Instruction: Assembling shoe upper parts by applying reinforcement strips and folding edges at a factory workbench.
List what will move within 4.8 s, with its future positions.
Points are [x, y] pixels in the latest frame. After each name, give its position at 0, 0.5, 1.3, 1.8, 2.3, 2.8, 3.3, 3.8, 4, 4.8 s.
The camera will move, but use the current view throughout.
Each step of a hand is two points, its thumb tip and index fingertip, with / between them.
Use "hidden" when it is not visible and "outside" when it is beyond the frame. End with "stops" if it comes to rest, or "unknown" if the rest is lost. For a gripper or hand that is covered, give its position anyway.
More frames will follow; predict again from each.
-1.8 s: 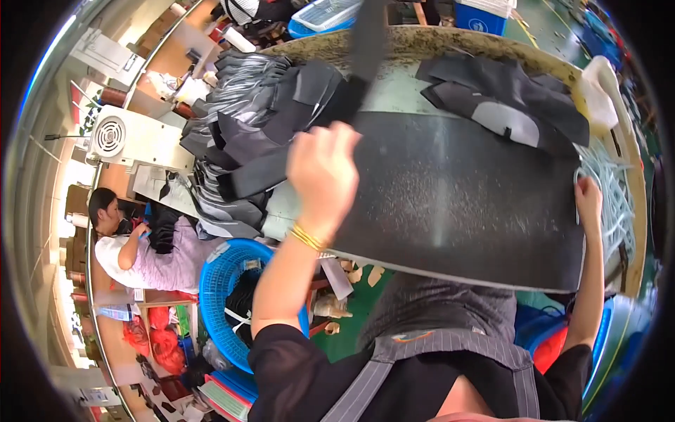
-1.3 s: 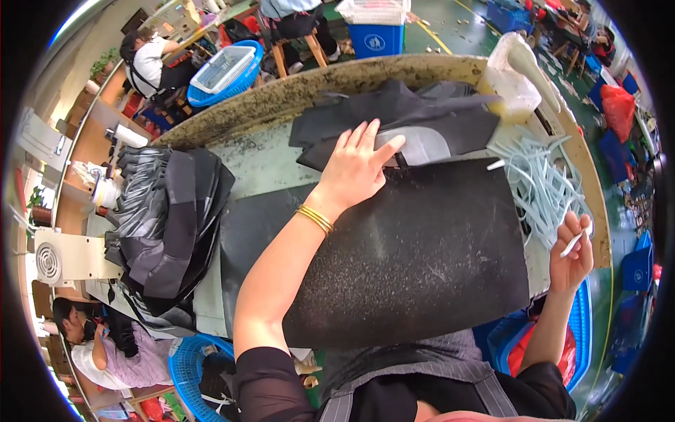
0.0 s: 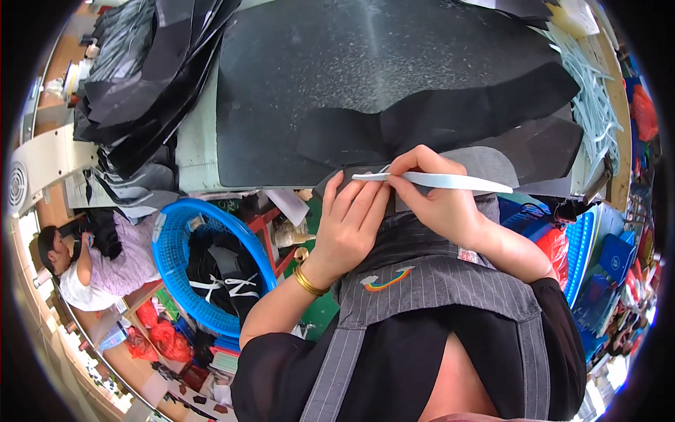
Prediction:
black and grey shoe upper: [454, 146] [447, 140] [441, 139] [439, 145] [447, 143] [463, 147] [450, 150] [441, 153] [446, 152] [459, 167]
pale blue reinforcement strip: [432, 180] [433, 178] [430, 150] [429, 155] [424, 151] hidden hidden hidden hidden hidden
left hand: [375, 212]/[382, 184] [382, 210]/[376, 177] [422, 196]/[433, 167] [472, 204]/[469, 157] [450, 187]/[461, 155] [403, 115]/[426, 92] [403, 161]/[418, 140] [405, 192]/[423, 176] [419, 197]/[427, 177] [490, 185]/[489, 166]
right hand: [391, 178]/[398, 172] [406, 165]/[408, 160] [481, 156]/[479, 142] [488, 141]/[498, 134] [499, 124]/[519, 109] [456, 163]/[461, 152] [465, 182]/[457, 152] [456, 191]/[451, 177] [456, 205]/[451, 192] [516, 163]/[517, 143]

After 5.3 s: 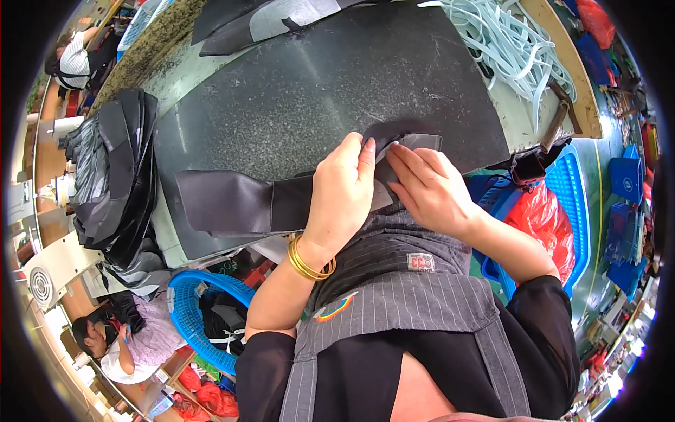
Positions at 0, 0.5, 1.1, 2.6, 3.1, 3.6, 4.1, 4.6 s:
black and grey shoe upper: [316, 200] [331, 201] [326, 200] [327, 195] [331, 196] [328, 196] [327, 190] [153, 155]
left hand: [372, 144]/[362, 156] [389, 198]/[395, 164] [370, 221]/[379, 192] [243, 212]/[248, 192] [242, 210]/[242, 190] [236, 213]/[240, 197] [302, 245]/[290, 211] [179, 161]/[174, 138]
right hand: [395, 190]/[389, 160] [412, 127]/[421, 114] [401, 218]/[382, 170] [307, 223]/[270, 194] [296, 229]/[258, 193] [288, 236]/[254, 198] [336, 229]/[310, 210] [327, 159]/[304, 132]

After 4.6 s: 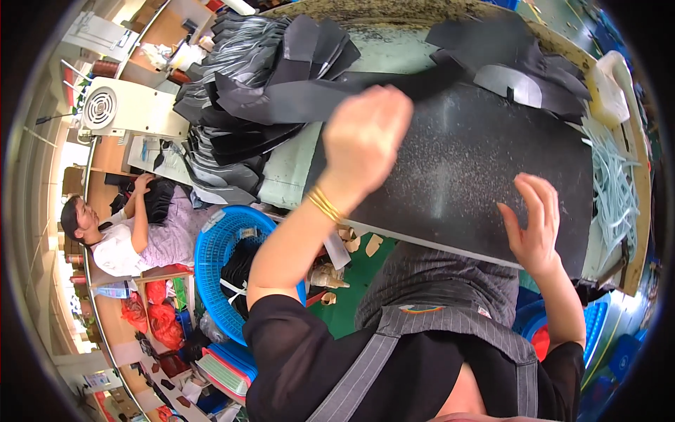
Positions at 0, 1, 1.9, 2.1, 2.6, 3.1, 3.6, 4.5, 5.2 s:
black and grey shoe upper: [353, 97] [285, 70] [282, 77] stops
black and grey shoe upper: [509, 74] [509, 74] [507, 147] [473, 187] [483, 205] [475, 215] [466, 214] [461, 213] [466, 206]
pale blue reinforcement strip: hidden hidden hidden [637, 206] [500, 237] [453, 246] [462, 216] [462, 217] [463, 207]
left hand: [387, 123]/[398, 103] [307, 124]/[296, 77] [477, 155]/[495, 148] [457, 221]/[471, 210] [441, 251]/[451, 228] [409, 256]/[413, 234] [437, 271]/[432, 222] [484, 275]/[494, 224] [474, 248]/[486, 230]
right hand: [497, 209]/[509, 184] [508, 231]/[512, 215] [623, 182]/[623, 183] [657, 214]/[654, 204] [469, 218]/[466, 207] [425, 227]/[429, 220] [487, 220]/[487, 213] [511, 211]/[518, 205] [507, 206]/[522, 174]

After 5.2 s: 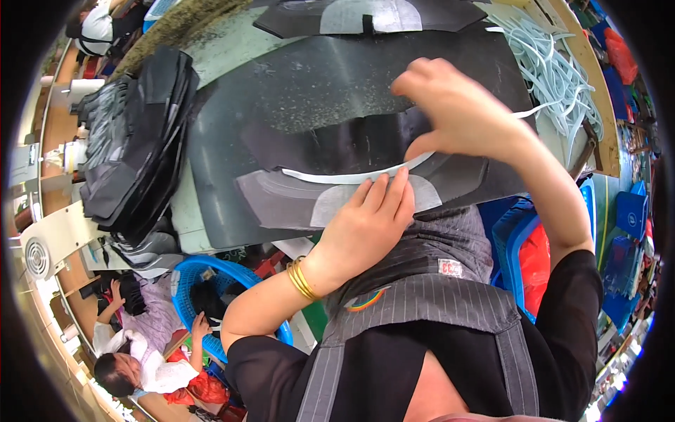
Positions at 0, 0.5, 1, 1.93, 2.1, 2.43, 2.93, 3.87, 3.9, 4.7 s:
black and grey shoe upper: [364, 174] [374, 183] [375, 199] [381, 203] [378, 197] [362, 202] [355, 200] [380, 209] [381, 206] [379, 182]
left hand: [394, 216]/[399, 192] [340, 183]/[337, 178] [345, 217]/[351, 187] [404, 220]/[396, 204] [405, 216]/[416, 189] [435, 207]/[430, 181] [434, 179]/[419, 178] [431, 208]/[443, 174] [434, 210]/[446, 174] [369, 252]/[375, 225]
right hand: [416, 150]/[419, 105] [400, 206]/[397, 197] [405, 208]/[388, 186] [436, 215]/[424, 193] [478, 160]/[480, 127] [465, 171]/[460, 151] [444, 135]/[455, 132] [457, 147]/[467, 132] [458, 148]/[469, 132] [362, 271]/[352, 205]

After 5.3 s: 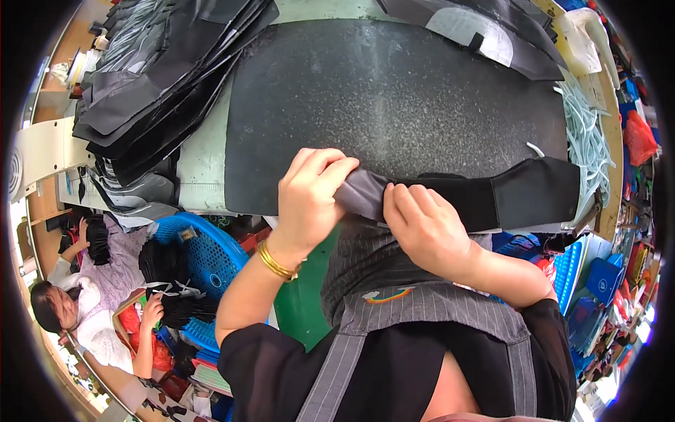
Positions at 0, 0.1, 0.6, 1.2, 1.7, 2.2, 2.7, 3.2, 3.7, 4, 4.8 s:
black and grey shoe upper: [448, 200] [447, 204] [436, 211] [439, 208] [443, 202] [324, 113] [176, 54] stops
black and grey shoe upper: [475, 26] [475, 26] [475, 26] [475, 26] [475, 26] [475, 26] [475, 26] [448, 103] [441, 172] [450, 180] [441, 185]
pale blue reinforcement strip: [540, 152] [540, 152] [540, 152] [540, 152] [540, 152] [540, 152] [538, 177] [592, 186] [565, 228] [468, 225] [441, 209]
left hand: [336, 186]/[353, 162] [337, 183]/[351, 164] [327, 190]/[341, 164] [318, 178]/[330, 165] [387, 254]/[394, 205] [356, 140]/[361, 127] [438, 56]/[466, 35] [466, 127]/[478, 118] [461, 227]/[460, 218] [391, 240]/[404, 211] [396, 251]/[386, 214]
right hand: [398, 223]/[387, 189] [397, 220]/[384, 188] [374, 228]/[361, 174] [358, 231]/[347, 174] [424, 237]/[417, 216] [488, 215]/[509, 198] [556, 160]/[559, 151] [594, 184]/[594, 165] [557, 223]/[556, 206] [437, 208]/[437, 204] [439, 207]/[439, 201]

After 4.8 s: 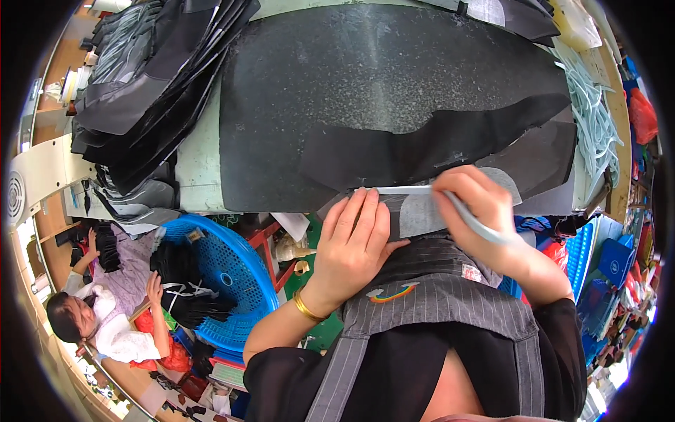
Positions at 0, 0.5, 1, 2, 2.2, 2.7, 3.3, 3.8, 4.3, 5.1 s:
black and grey shoe upper: [443, 169] [436, 165] [433, 172] [451, 158] [444, 169] [440, 186] [440, 178] [440, 188] [422, 187] [423, 185]
pale blue reinforcement strip: [443, 195] [437, 175] [444, 175] [461, 169] hidden hidden hidden hidden hidden hidden
left hand: [398, 241]/[385, 202] [434, 221]/[432, 190] [474, 239]/[476, 180] [436, 167]/[471, 123] [420, 139]/[442, 113] [408, 195]/[426, 173] [423, 213]/[426, 202] [470, 225]/[477, 199] [496, 192]/[487, 181] [505, 171]/[502, 160]
right hand: [441, 193]/[440, 186] [461, 177]/[460, 168] [492, 160]/[496, 151] [464, 159]/[471, 131] [460, 202]/[466, 196] [466, 209]/[464, 190] [457, 233]/[448, 213] [546, 171]/[559, 150] [506, 164]/[512, 154] [485, 202]/[503, 169]

